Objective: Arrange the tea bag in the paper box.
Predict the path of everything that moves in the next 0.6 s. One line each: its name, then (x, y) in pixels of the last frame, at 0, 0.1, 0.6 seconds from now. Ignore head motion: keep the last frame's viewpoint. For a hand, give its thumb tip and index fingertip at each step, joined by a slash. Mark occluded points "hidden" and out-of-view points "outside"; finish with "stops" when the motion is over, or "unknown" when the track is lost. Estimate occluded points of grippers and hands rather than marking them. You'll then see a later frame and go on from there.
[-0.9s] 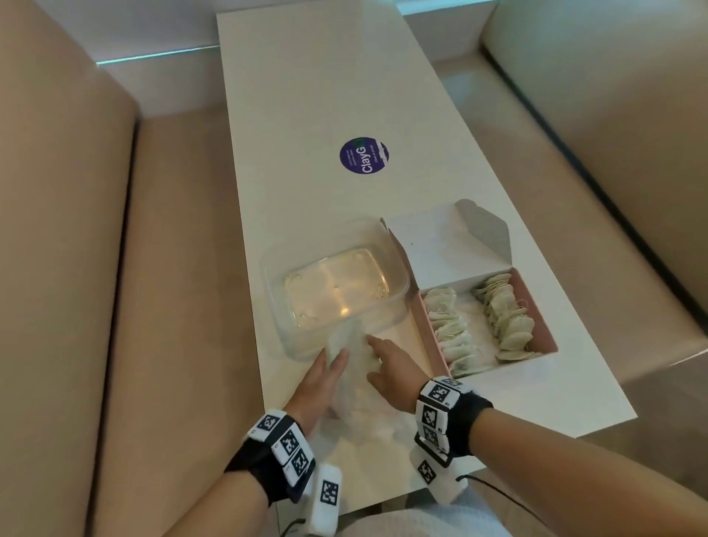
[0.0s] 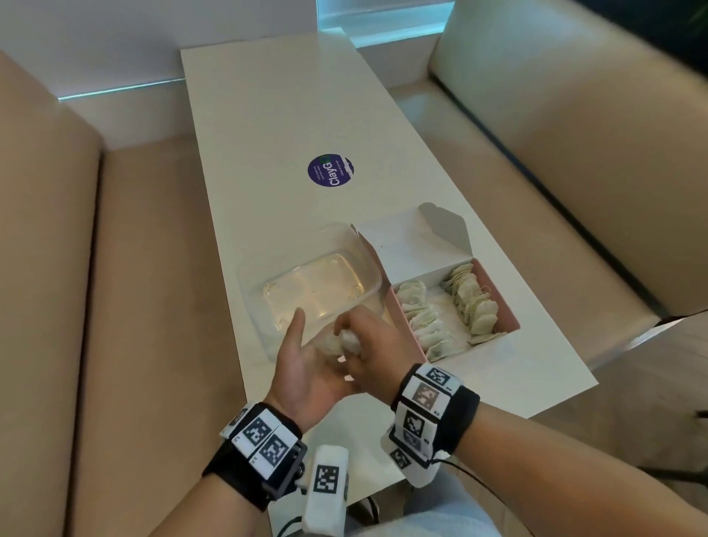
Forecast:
thin translucent plastic bag: (341, 343) (329, 355) (364, 448)
left hand: (308, 312)/(360, 320) (313, 312)/(360, 321) (342, 410)/(381, 411)
right hand: (338, 352)/(333, 330) (331, 359)/(325, 320) (363, 489)/(337, 426)

